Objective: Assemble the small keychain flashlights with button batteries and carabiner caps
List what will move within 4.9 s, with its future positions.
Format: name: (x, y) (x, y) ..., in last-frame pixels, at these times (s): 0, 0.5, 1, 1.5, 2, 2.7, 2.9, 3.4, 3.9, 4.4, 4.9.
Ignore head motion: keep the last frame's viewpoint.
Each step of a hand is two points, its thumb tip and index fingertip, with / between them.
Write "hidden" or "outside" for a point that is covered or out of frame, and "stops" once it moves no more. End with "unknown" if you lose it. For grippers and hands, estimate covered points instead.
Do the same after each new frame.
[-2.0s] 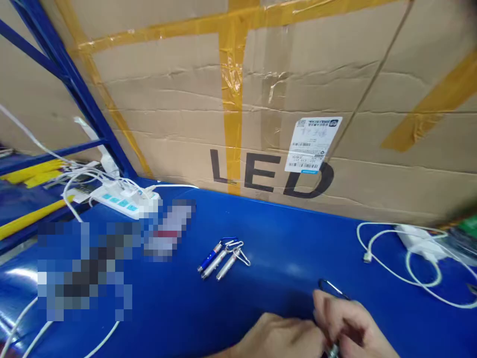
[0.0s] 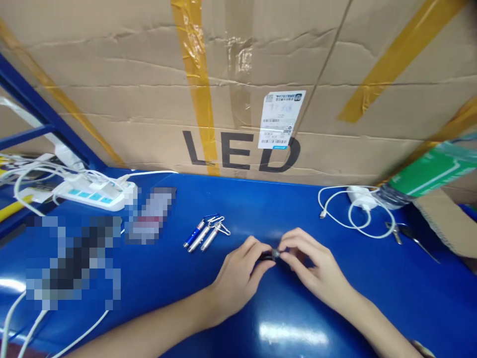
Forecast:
black flashlight body: (265, 256) (268, 256) (273, 263) (262, 254) (261, 253) (263, 255) (264, 258) (266, 253) (265, 248) (269, 260) (270, 260)
black flashlight end cap: (277, 255) (278, 258) (281, 265) (275, 254) (276, 253) (276, 255) (276, 257) (275, 252) (275, 248) (277, 260) (279, 261)
left hand: (268, 257)/(273, 257) (271, 254)/(278, 258) (278, 263)/(286, 264) (269, 251)/(279, 253) (267, 251)/(276, 252) (266, 255)/(272, 263) (267, 256)/(274, 262) (268, 253)/(283, 251) (262, 250)/(275, 247) (264, 259)/(277, 263) (269, 259)/(280, 260)
right hand: (283, 249)/(278, 252) (280, 257)/(281, 262) (275, 265)/(283, 272) (274, 253)/(278, 250) (279, 256)/(275, 252) (276, 254)/(278, 255) (276, 255)/(279, 259) (274, 251)/(281, 257) (280, 252)/(275, 247) (281, 256)/(278, 262) (276, 256)/(285, 269)

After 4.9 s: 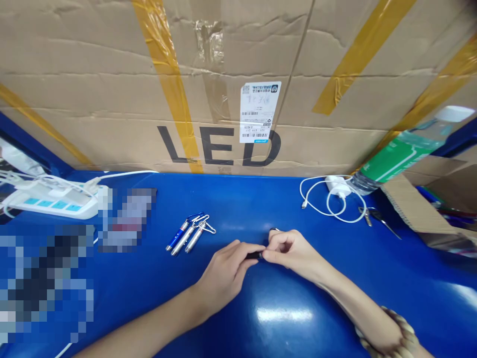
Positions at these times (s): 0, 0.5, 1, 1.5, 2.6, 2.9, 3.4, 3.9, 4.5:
black flashlight body: (253, 256) (247, 245) (251, 249) (251, 253) (252, 250) (248, 246) (250, 251) (253, 261) (252, 265)
black flashlight end cap: (262, 256) (256, 244) (257, 250) (260, 252) (259, 250) (256, 247) (259, 252) (265, 261) (262, 265)
left hand: (252, 255)/(263, 255) (246, 248)/(258, 244) (248, 251)/(260, 246) (251, 256)/(259, 254) (249, 250)/(262, 248) (247, 248)/(259, 250) (251, 252)/(260, 258) (256, 262)/(258, 269) (255, 263)/(258, 275)
right hand: (258, 252)/(268, 262) (262, 248)/(257, 243) (270, 246)/(256, 250) (271, 249)/(263, 256) (260, 253)/(263, 253) (270, 249)/(259, 247) (273, 249)/(261, 251) (264, 262)/(268, 262) (261, 262)/(264, 278)

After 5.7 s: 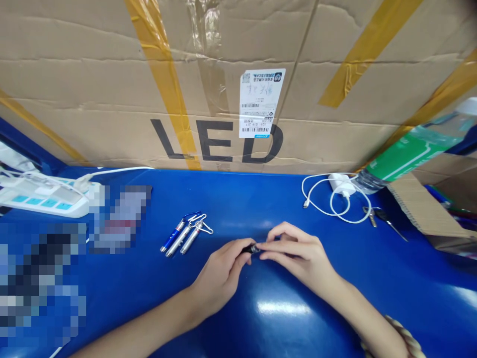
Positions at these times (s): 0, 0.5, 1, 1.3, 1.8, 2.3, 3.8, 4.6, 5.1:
black flashlight body: (247, 249) (251, 258) (254, 268) (253, 268) (248, 261) (248, 257) (249, 255) stops
black flashlight end cap: (256, 249) (260, 257) (265, 266) (262, 267) (257, 259) stops
left hand: (246, 252)/(257, 248) (248, 260)/(260, 262) (253, 266)/(259, 275) (253, 261)/(260, 273) (250, 255)/(255, 266) (252, 255)/(259, 250) (248, 256)/(258, 253) (248, 256)/(259, 262) (247, 258)/(262, 260)
right hand: (265, 253)/(256, 247) (268, 255)/(261, 259) (258, 265)/(264, 268) (254, 268)/(263, 268) (257, 257)/(270, 267) (256, 255)/(270, 264) (269, 252)/(256, 254) (257, 255)/(259, 264) (259, 256)/(257, 260)

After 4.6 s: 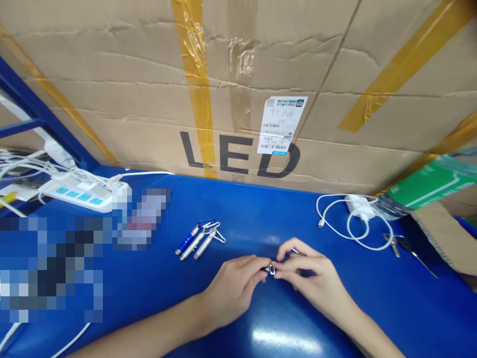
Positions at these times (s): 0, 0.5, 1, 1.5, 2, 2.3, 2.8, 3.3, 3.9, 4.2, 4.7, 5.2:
black flashlight body: (265, 270) (266, 269) (267, 271) (263, 272) (263, 271) (262, 269) (261, 268) (261, 268) (262, 269) (262, 269) (263, 275) (266, 285)
black flashlight end cap: (272, 270) (273, 269) (273, 271) (271, 274) (271, 272) (270, 270) (270, 269) (270, 269) (270, 269) (270, 269) (273, 276) (274, 288)
left hand: (262, 269)/(273, 276) (262, 271)/(276, 274) (261, 271)/(272, 276) (259, 273)/(269, 278) (263, 270)/(270, 273) (264, 269)/(272, 270) (264, 270)/(273, 269) (263, 271)/(271, 269) (263, 271)/(271, 268) (263, 271)/(272, 268) (266, 277)/(275, 275) (267, 288)/(270, 292)
right hand: (273, 268)/(273, 278) (275, 270)/(271, 274) (274, 274)/(276, 278) (269, 273)/(277, 283) (268, 271)/(284, 283) (269, 269)/(283, 282) (269, 269)/(280, 282) (270, 268)/(278, 279) (270, 269)/(279, 281) (271, 270)/(278, 281) (272, 274)/(279, 281) (272, 282)/(277, 303)

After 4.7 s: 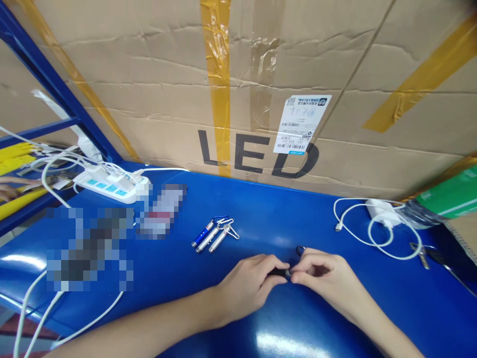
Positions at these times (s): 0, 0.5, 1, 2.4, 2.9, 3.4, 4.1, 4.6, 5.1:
black flashlight body: (278, 272) (280, 283) (279, 276) (277, 265) (278, 271) (281, 286) (278, 273) (277, 266) (278, 265)
black flashlight end cap: (288, 274) (289, 286) (289, 277) (286, 266) (289, 273) (290, 289) (287, 275) (285, 268) (287, 267)
left hand: (281, 275)/(290, 274) (282, 285)/(285, 290) (283, 281)/(290, 282) (273, 267)/(286, 266) (282, 278)/(285, 276) (285, 291)/(286, 290) (280, 273)/(290, 271) (275, 266)/(286, 266) (273, 266)/(285, 272)
right hand: (287, 273)/(294, 280) (288, 280)/(292, 302) (287, 273)/(296, 300) (302, 269)/(285, 265) (299, 272)/(291, 277) (284, 284)/(294, 295) (285, 270)/(292, 280) (290, 270)/(288, 263) (295, 273)/(288, 267)

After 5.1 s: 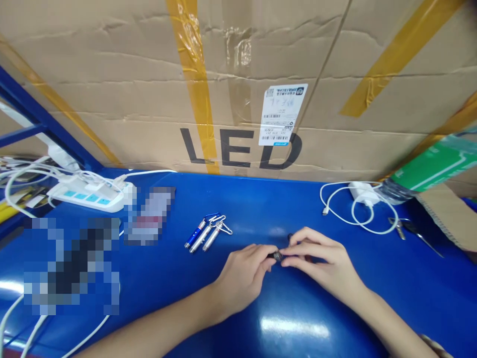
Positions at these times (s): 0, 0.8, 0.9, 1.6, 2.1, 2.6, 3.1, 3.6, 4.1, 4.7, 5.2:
black flashlight body: (271, 256) (271, 260) (272, 263) (268, 261) (269, 261) (270, 256) (270, 271) (261, 251) (257, 249) (266, 258) (269, 264)
black flashlight end cap: (279, 257) (282, 261) (283, 264) (278, 260) (279, 260) (280, 257) (281, 272) (322, 334) (305, 294) (290, 262) (288, 258)
left hand: (267, 257)/(279, 261) (273, 262)/(277, 268) (274, 264)/(276, 271) (272, 262)/(271, 269) (272, 261)/(274, 268) (272, 257)/(282, 253) (269, 257)/(276, 270) (269, 252)/(273, 250) (264, 246)/(268, 253) (271, 258)/(277, 263) (276, 264)/(280, 270)
right hand: (286, 261)/(280, 256) (284, 263)/(284, 265) (282, 265)/(285, 266) (275, 257)/(284, 268) (276, 260)/(283, 266) (279, 256)/(284, 262) (278, 260)/(280, 262) (285, 273)/(285, 272) (312, 352)/(297, 326) (285, 272)/(282, 264) (279, 267)/(280, 258)

